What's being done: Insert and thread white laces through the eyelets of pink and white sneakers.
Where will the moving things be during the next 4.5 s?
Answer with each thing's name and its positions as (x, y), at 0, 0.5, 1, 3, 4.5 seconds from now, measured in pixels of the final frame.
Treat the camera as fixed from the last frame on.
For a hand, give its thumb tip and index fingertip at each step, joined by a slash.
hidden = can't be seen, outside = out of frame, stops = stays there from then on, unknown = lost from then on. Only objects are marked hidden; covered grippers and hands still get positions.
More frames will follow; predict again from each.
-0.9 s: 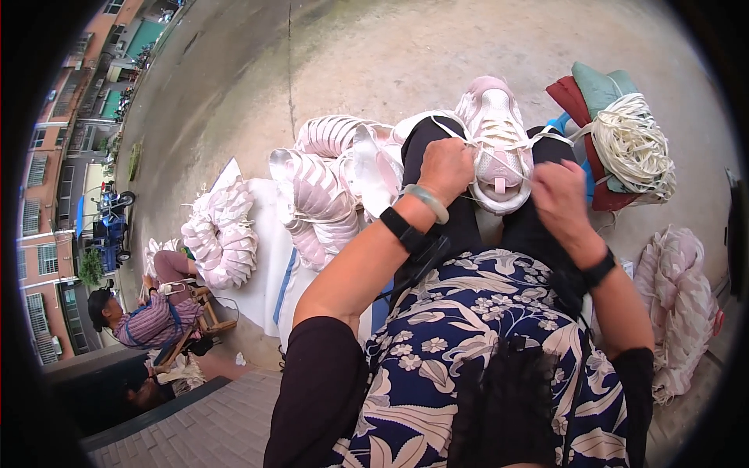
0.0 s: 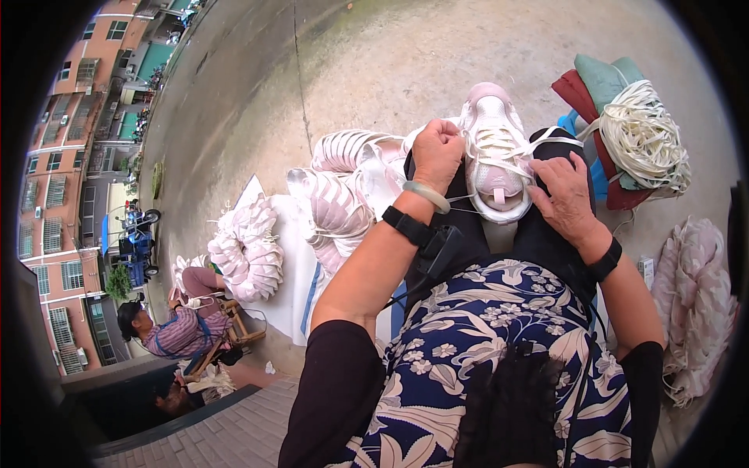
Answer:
left hand: (463, 139)/(457, 134) (473, 142)/(468, 118) (462, 157)/(470, 135) (424, 134)/(428, 127) (473, 166)/(466, 159)
right hand: (536, 188)/(534, 165) (534, 198)/(536, 172) (545, 183)/(544, 174) (529, 172)/(533, 179) (596, 233)/(597, 225)

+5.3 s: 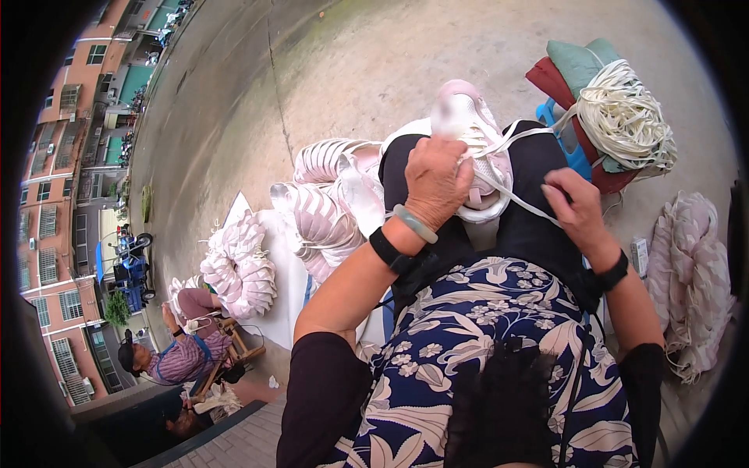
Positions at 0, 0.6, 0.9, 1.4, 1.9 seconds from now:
white shoelace: (489, 152) (497, 144) (499, 143) (468, 157) (470, 155)
left hand: (466, 162)/(462, 151) (484, 162)/(483, 155) (485, 159)/(482, 156) (352, 195)/(351, 193) (398, 187)/(391, 181)
right hand: (546, 191)/(550, 182) (497, 170)/(496, 156) (500, 170)/(495, 154) (505, 176)/(499, 153) (501, 178)/(509, 150)

